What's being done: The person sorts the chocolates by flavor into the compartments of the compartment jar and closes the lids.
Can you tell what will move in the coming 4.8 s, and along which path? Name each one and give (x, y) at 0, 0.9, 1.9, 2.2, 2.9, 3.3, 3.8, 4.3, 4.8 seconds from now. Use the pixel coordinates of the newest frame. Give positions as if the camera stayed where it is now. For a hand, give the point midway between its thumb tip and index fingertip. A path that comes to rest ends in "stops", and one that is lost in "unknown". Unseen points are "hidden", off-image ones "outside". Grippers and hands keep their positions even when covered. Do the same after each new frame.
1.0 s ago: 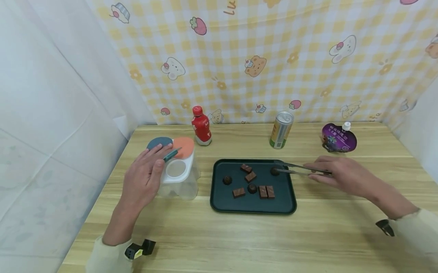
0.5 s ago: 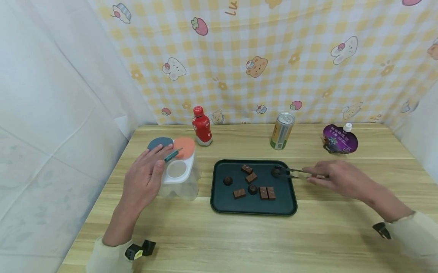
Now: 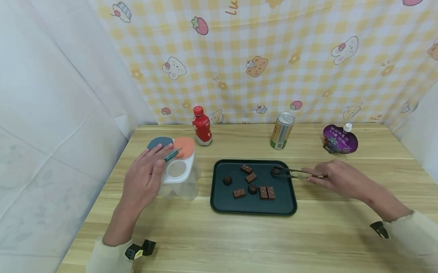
metal tongs: (305, 174) (279, 157) (203, 166) (204, 166) (211, 163) (235, 167) (250, 176) stops
round dark chocolate: (276, 171) (250, 152) (177, 166) (177, 166) hidden hidden hidden hidden hidden
right hand: (304, 178) (284, 161) (210, 168) (209, 168) (217, 166) (239, 170) (251, 178) (251, 179) (254, 184)

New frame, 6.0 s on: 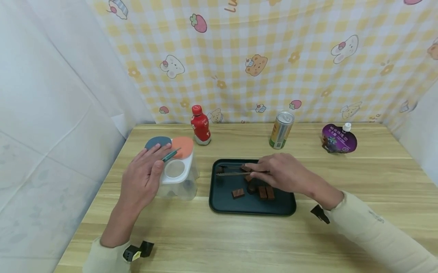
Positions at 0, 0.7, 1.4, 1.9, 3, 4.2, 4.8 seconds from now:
metal tongs: (245, 170) (212, 163) (203, 166) (204, 167) (230, 171) (279, 187) (278, 187)
round dark chocolate: (220, 170) (183, 162) (174, 166) hidden hidden hidden hidden
right hand: (247, 175) (220, 166) (208, 169) (209, 169) (234, 174) (277, 189) (278, 190)

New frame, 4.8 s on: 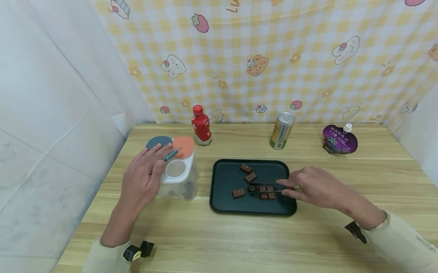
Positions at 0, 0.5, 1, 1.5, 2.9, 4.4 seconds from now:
metal tongs: (279, 187) (279, 185) (265, 169) (225, 164) (205, 169) (261, 171)
round dark chocolate: (252, 189) (251, 184) (236, 164) (195, 160) (177, 167) hidden
right hand: (279, 191) (279, 188) (268, 172) (231, 167) (211, 171) (265, 174)

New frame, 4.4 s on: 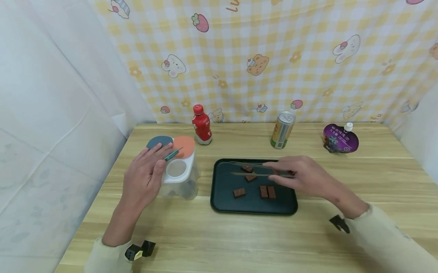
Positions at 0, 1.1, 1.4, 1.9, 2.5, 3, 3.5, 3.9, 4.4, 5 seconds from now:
metal tongs: (262, 170) (310, 180) (309, 180) (310, 179) (314, 180) stops
teal flip lid of the compartment jar: (171, 155) (171, 155) (171, 155) (171, 155) (171, 155) (171, 155) (171, 155) (173, 160) (174, 168) (176, 169)
right hand: (266, 173) (311, 185) (310, 185) (307, 185) (297, 177) (224, 159) (182, 154) (182, 156) (182, 163) (180, 163)

